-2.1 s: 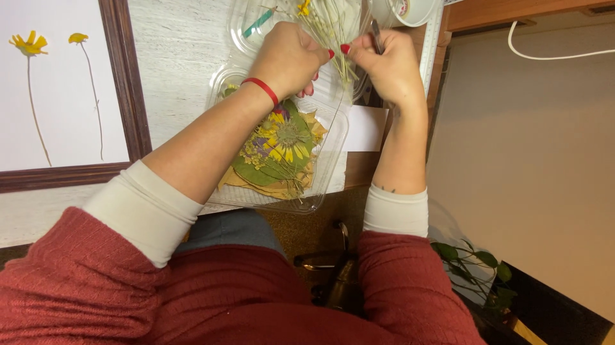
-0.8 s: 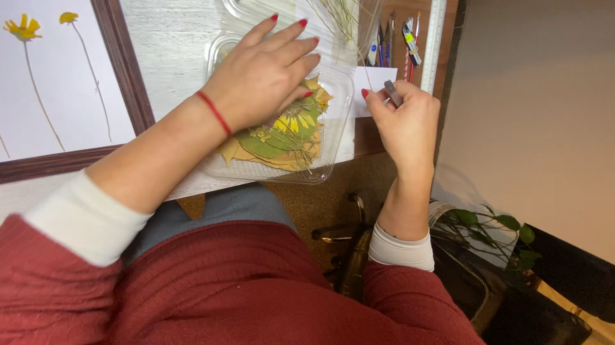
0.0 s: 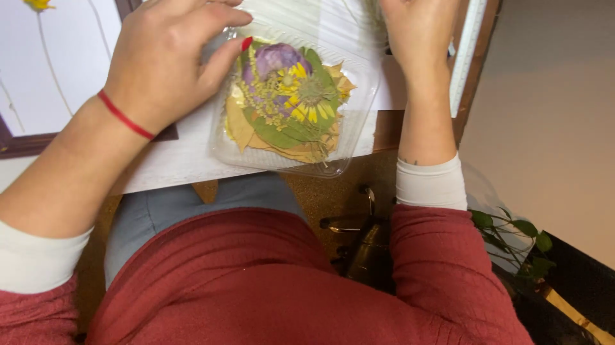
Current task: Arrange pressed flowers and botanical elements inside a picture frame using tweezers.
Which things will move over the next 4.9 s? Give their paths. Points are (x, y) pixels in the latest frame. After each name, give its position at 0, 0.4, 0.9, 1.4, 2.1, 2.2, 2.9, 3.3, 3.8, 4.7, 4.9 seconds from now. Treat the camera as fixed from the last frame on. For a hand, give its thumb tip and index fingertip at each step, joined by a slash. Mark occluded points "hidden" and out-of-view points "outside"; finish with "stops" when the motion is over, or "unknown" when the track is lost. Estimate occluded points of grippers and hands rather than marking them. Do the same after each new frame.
metal tweezers: (389, 96) (358, 91) (344, 129) (359, 133) (342, 139) (331, 138) (330, 134) (322, 140) (400, 58) (333, 119) (316, 150)
left hand: (236, 50)/(238, 29) (226, 118)/(222, 111) (237, 144)/(237, 134) (241, 145)/(240, 137) (255, 149)/(256, 139) (254, 150)/(256, 139) (252, 149)/(254, 139) (253, 151)/(254, 140) (252, 150)/(251, 142) (243, 146)/(241, 133) (241, 144)/(239, 132)

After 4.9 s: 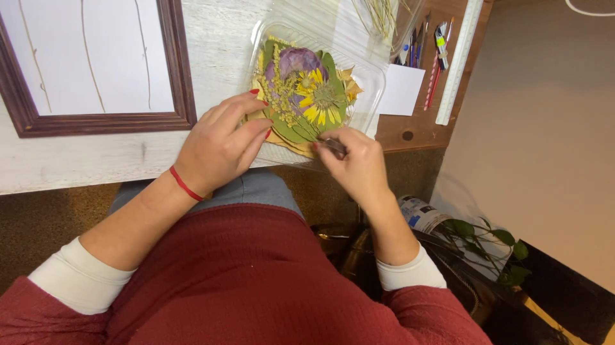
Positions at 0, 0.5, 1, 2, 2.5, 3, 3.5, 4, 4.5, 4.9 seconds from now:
metal tweezers: (332, 146) (323, 145) (318, 144) (320, 141) (374, 114) (365, 104) (344, 109) (363, 103) (355, 113) (305, 117)
branched sprig of tiny yellow flowers: (283, 103) (283, 103) (283, 103) (283, 103) (283, 103) (283, 103) (283, 103) (310, 93) (417, 96) (388, 117)
left hand: (266, 135)/(266, 123) (265, 135)/(266, 124) (265, 137)/(265, 126) (261, 139)/(261, 130) (271, 149)/(274, 140) (291, 176)/(305, 156) (294, 178)/(303, 155) (299, 184)/(306, 161) (292, 153)/(316, 151) (285, 186)/(302, 189)
right hand: (318, 144)/(324, 136) (308, 145)/(318, 137) (307, 145)/(316, 139) (310, 143)/(321, 135) (397, 101)/(363, 109) (356, 110)/(350, 95) (339, 113)/(344, 106) (357, 105)/(361, 99) (365, 95)/(352, 88) (321, 112)/(306, 104)

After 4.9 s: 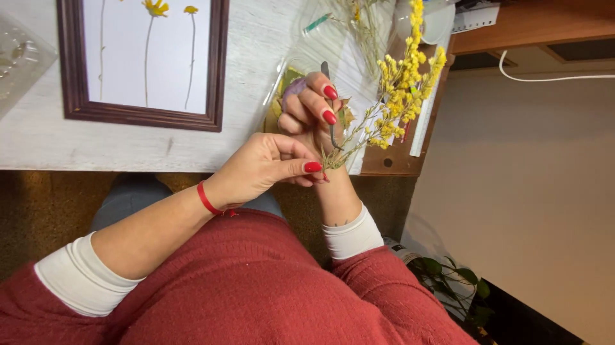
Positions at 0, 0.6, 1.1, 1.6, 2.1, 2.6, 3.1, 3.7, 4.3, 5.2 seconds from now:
metal tweezers: (330, 105) (225, 78) (171, 65) (106, 51) (115, 4) outside outside outside outside outside
branched sprig of tiny yellow flowers: (392, 101) (237, 51) (108, 20) (79, 12) (46, 6) (57, 10) (56, 11) outside (94, 2) outside
large yellow pressed daisy on a long stem: (147, 46) (147, 46) (147, 46) (147, 46) (147, 46) (147, 46) (116, 36) (175, 34) (153, 26) (154, 32)
left hand: (307, 160)/(317, 168) (218, 151)/(228, 153) (109, 108)/(113, 107) (76, 92)/(84, 93) (35, 85)/(43, 85) (34, 90)/(44, 91) (32, 88)/(43, 88) (74, 59)/(79, 71) (80, 63)/(83, 76) (69, 46)/(66, 40)
right hand: (342, 101)/(331, 97) (232, 56)/(223, 50) (169, 72)/(160, 75) (102, 64)/(96, 72) (116, 2)/outside outside outside outside outside outside

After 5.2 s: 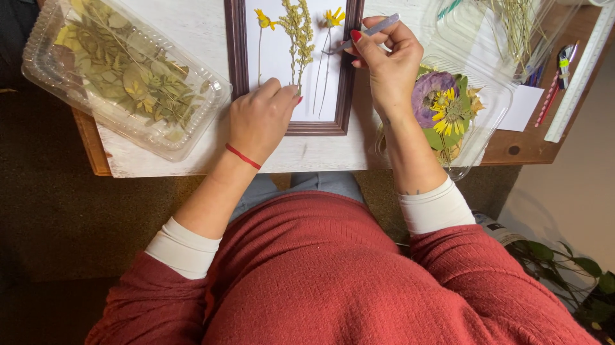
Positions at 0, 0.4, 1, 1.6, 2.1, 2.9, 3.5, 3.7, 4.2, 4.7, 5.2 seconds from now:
metal tweezers: (363, 35) (354, 40) (332, 46) (337, 46) (346, 40) (339, 44) (369, 44) (358, 46) (341, 50) stops
branched sprig of tiny yellow flowers: (300, 43) (299, 46) (300, 57) (300, 57) (300, 57) (300, 57) (300, 57) (300, 57) (301, 63) stops
large yellow pressed daisy on a long stem: (323, 52) (315, 57) (298, 61) (300, 62) (306, 57) (303, 60) (326, 62) (317, 61) (305, 64) stops
left hand: (296, 98)/(294, 92) (295, 104)/(292, 97) (270, 110)/(271, 107) (273, 113)/(279, 107) (273, 115)/(295, 104) (270, 119)/(284, 109) (290, 118)/(300, 108) (293, 114)/(301, 104) (289, 120)/(288, 118) (297, 139)/(297, 114) (298, 140)/(297, 114)
right hand: (358, 34)/(365, 23) (349, 42)/(356, 29) (328, 49)/(331, 37) (334, 47)/(339, 34) (344, 41)/(348, 30) (336, 45)/(341, 34) (363, 44)/(370, 35) (354, 46)/(362, 36) (338, 52)/(343, 39) stops

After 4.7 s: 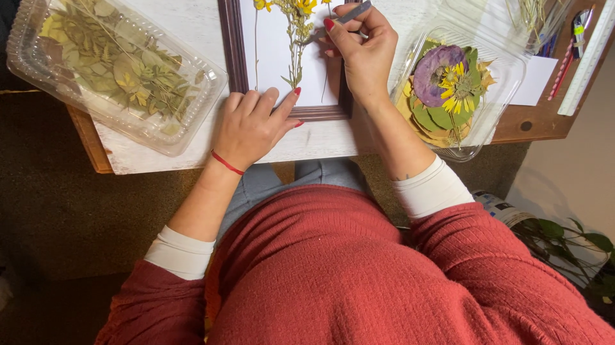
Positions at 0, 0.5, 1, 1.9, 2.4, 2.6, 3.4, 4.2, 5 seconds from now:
metal tweezers: (336, 23) (339, 20) (347, 21) (335, 19) (347, 23) (345, 21) (316, 18) (338, 17) (338, 16)
large yellow pressed daisy on a long stem: (301, 42) (300, 42) (300, 41) (300, 42) (307, 43) (304, 42) (291, 37) (314, 31) (317, 30)
left hand: (296, 122)/(294, 95) (297, 123)/(294, 95) (296, 122)/(294, 95) (298, 124)/(295, 96) (297, 124)/(297, 96) (297, 124)/(296, 97) (294, 123)/(292, 99) (301, 125)/(294, 92) (307, 126)/(298, 91)
right hand: (334, 24)/(338, 12) (337, 22)/(340, 9) (344, 23)/(347, 10) (333, 18)/(337, 12) (346, 22)/(349, 11) (342, 21)/(346, 11) (322, 12)/(325, 10) (355, 3)/(357, 8) (360, 1)/(360, 5)

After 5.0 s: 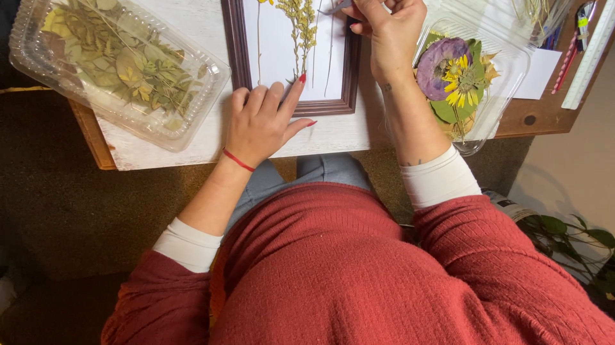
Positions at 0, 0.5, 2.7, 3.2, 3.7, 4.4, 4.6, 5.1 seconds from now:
metal tweezers: (338, 7) (329, 4) hidden hidden hidden outside outside (363, 43)
large yellow pressed daisy on a long stem: (316, 21) (309, 18) hidden hidden hidden (316, 7) stops
left hand: (308, 120)/(298, 84) (307, 128)/(293, 90) (291, 95)/(287, 93) (299, 85)/(296, 84) (294, 87)/(290, 85) stops

